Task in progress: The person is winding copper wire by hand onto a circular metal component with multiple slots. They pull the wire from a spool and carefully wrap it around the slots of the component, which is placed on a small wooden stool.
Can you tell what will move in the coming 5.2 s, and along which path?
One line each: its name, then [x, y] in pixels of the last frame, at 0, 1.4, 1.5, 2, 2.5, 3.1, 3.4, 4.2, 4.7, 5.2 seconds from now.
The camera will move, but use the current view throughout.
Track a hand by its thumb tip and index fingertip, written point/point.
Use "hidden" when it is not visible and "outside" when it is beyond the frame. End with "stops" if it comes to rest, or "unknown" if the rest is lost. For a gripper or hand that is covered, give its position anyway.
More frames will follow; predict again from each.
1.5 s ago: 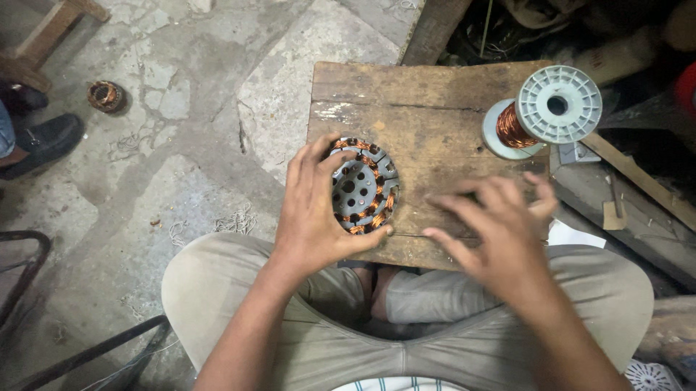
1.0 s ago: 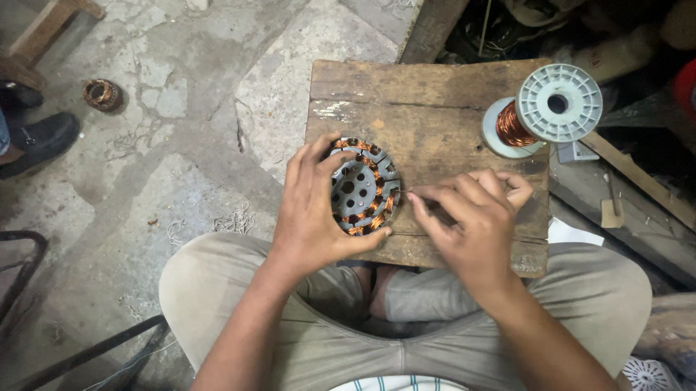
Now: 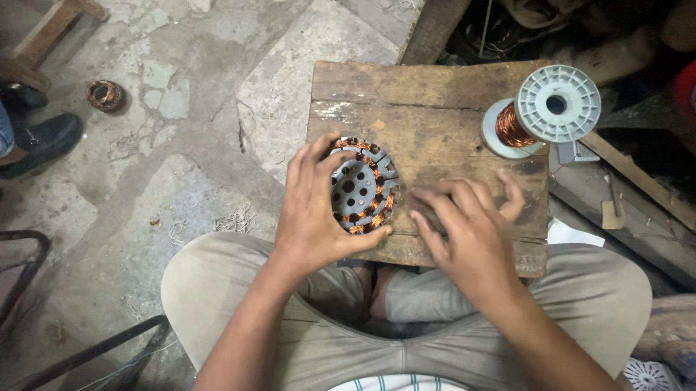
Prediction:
round slotted metal stator with copper coils: [357, 186] [359, 188] [358, 188] [358, 188] [357, 189] [359, 189] [358, 190] [364, 199] [357, 189] [381, 190]
thin copper wire strand: [411, 202] [411, 210] [405, 209] [410, 202] [421, 239] [411, 223] [405, 215] [404, 216] [425, 219] [538, 260]
left hand: [385, 232]/[347, 151] [386, 233]/[349, 152] [385, 234]/[349, 152] [386, 234]/[347, 155] [386, 232]/[346, 153] [388, 234]/[347, 154] [387, 232]/[347, 155] [395, 236]/[355, 158] [393, 236]/[406, 207] [400, 236]/[403, 217]
right hand: [414, 217]/[419, 197] [414, 226]/[420, 206] [407, 220]/[415, 207] [409, 211]/[420, 204] [424, 250]/[437, 238] [413, 237]/[424, 203] [409, 223]/[419, 211] [406, 222]/[417, 211] [431, 225]/[446, 223] [544, 270]/[553, 263]

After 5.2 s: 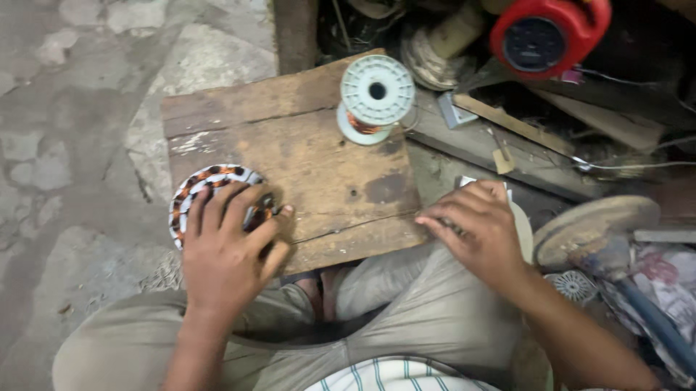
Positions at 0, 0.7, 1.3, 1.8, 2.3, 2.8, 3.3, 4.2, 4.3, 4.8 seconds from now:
round slotted metal stator with copper coils: [221, 210] [233, 211] [235, 215] [233, 206] [241, 206] stops
pale plastic spool of copper wire: [373, 101] [373, 101] [373, 101] [373, 101] [373, 101] [381, 98] [358, 91] [351, 85] stops
thin copper wire strand: [414, 218] [542, 202] [637, 204] [667, 196] outside [686, 208] [662, 220] [416, 134] [410, 116] [469, 134]
left hand: [285, 239]/[281, 221] [287, 235]/[276, 226] [286, 241]/[287, 223] [276, 243]/[291, 223] [338, 221]/[310, 193] [424, 120]/[427, 100] [401, 116]/[401, 100] [387, 112]/[395, 93] [382, 113]/[391, 95] [386, 117]/[394, 93]
right hand: [422, 226]/[426, 217] [549, 209]/[554, 202] [642, 206]/[652, 203] [676, 201]/[682, 199] outside [691, 215]/outside [672, 224]/[679, 223] [424, 139]/[431, 113] [422, 131]/[420, 118] [478, 140]/[472, 138]

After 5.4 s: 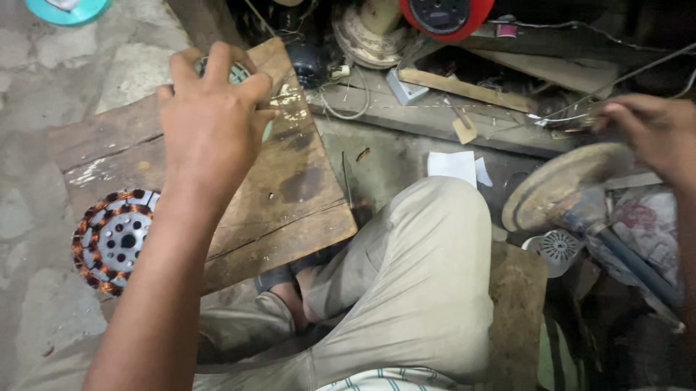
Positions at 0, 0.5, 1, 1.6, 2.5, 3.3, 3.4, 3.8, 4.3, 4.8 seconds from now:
round slotted metal stator with copper coils: [126, 241] [126, 241] [126, 241] [155, 228] stops
pale plastic spool of copper wire: [226, 92] [233, 90] [209, 103] stops
thin copper wire strand: [593, 111] [464, 106] [342, 196] [202, 219] [244, 230] [230, 210] [221, 204] [213, 190] [206, 221] [199, 250]
left hand: [267, 117]/[265, 97] [276, 119]/[271, 86] [210, 189]/[139, 116] [197, 250]/[131, 194] [209, 271]/[110, 188] [209, 266]/[112, 187] [209, 266]/[112, 186] [211, 271]/[117, 190] stops
right hand: [605, 106]/[598, 114] [621, 122]/[612, 129] [455, 185]/[464, 165] [211, 223]/[212, 211] [253, 239]/[250, 219] [239, 215]/[241, 207] [237, 209]/[237, 200] [220, 200]/[224, 193] [222, 237]/[201, 203] [212, 256]/[201, 244]

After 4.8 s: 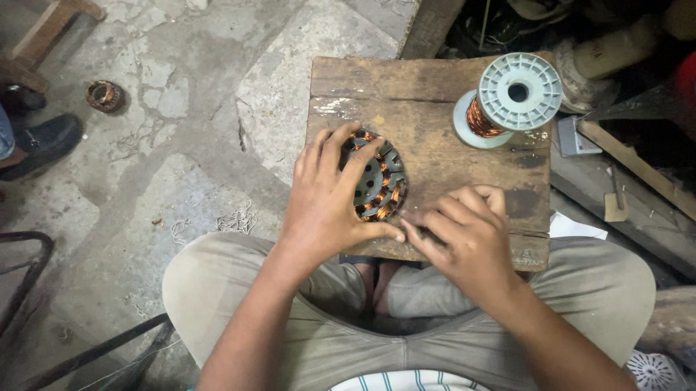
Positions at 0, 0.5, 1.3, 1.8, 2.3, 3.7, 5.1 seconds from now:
thin copper wire strand: [400, 219] [408, 215] [447, 199] [415, 213] [489, 238] [499, 236] [624, 249]
left hand: [402, 241]/[377, 141] [394, 227]/[374, 146] [400, 212]/[394, 203] [402, 213]/[400, 200] [405, 215]/[404, 201] [406, 215]/[407, 202] [401, 216]/[400, 202]
right hand: [406, 230]/[409, 216] [414, 226]/[423, 218] [457, 211]/[456, 195] [425, 219]/[438, 215] [491, 245]/[492, 240] [543, 264]/[549, 228] [622, 263]/[609, 251]

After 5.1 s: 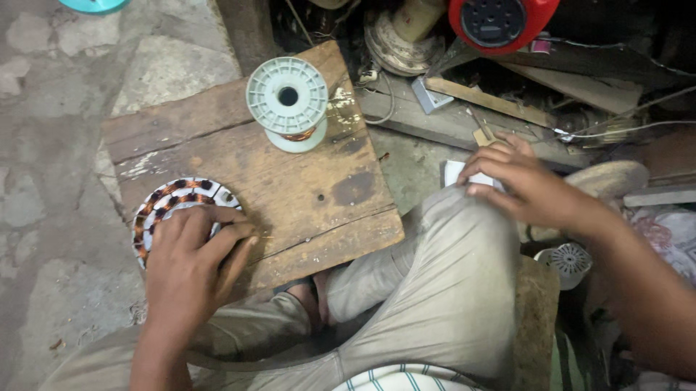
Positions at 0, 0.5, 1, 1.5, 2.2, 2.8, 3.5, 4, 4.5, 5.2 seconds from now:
thin copper wire strand: [451, 187] [260, 238] [337, 224] [460, 201] [535, 193] [568, 187] hidden hidden hidden [524, 204]
left hand: [252, 243]/[245, 230] [253, 241]/[245, 229] [250, 242]/[240, 231] [348, 238]/[335, 226] [526, 201]/[517, 199] [551, 198]/[542, 193] [521, 202]/[528, 190] [431, 195]/[432, 184] [430, 209]/[427, 205] [517, 224]/[524, 217]
right hand: [465, 195]/[455, 188] [264, 244]/[277, 232] [351, 231]/[360, 226] [469, 207]/[466, 203] [540, 196]/[534, 192] [584, 186]/[578, 184] [526, 161]/[529, 156] unknown

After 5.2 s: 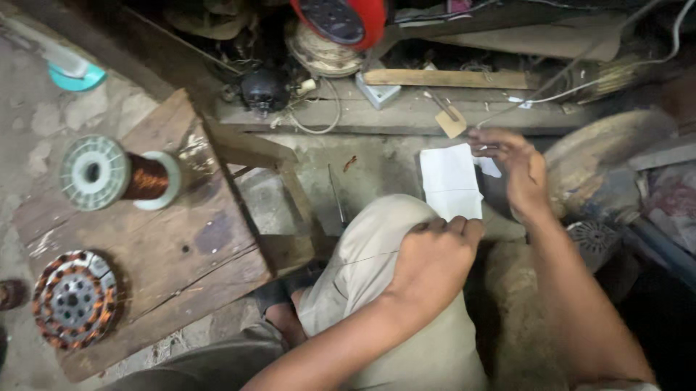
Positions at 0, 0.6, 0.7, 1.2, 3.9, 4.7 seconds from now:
round slotted metal stator with copper coils: [75, 300] [75, 300] [75, 300] [75, 300] [75, 300] [49, 283]
thin copper wire strand: [476, 217] [514, 229] [514, 228] [512, 232] hidden [102, 292]
left hand: [457, 248]/[464, 238] [504, 245]/[508, 230] [505, 243]/[509, 227] [505, 242]/[511, 226] [112, 224]/outside [94, 313]/[10, 261]
right hand: [513, 147]/[483, 140] [457, 164]/[461, 143] [456, 160]/[453, 147] [469, 151]/[468, 146] [495, 197]/[507, 180] [112, 293]/[98, 283]

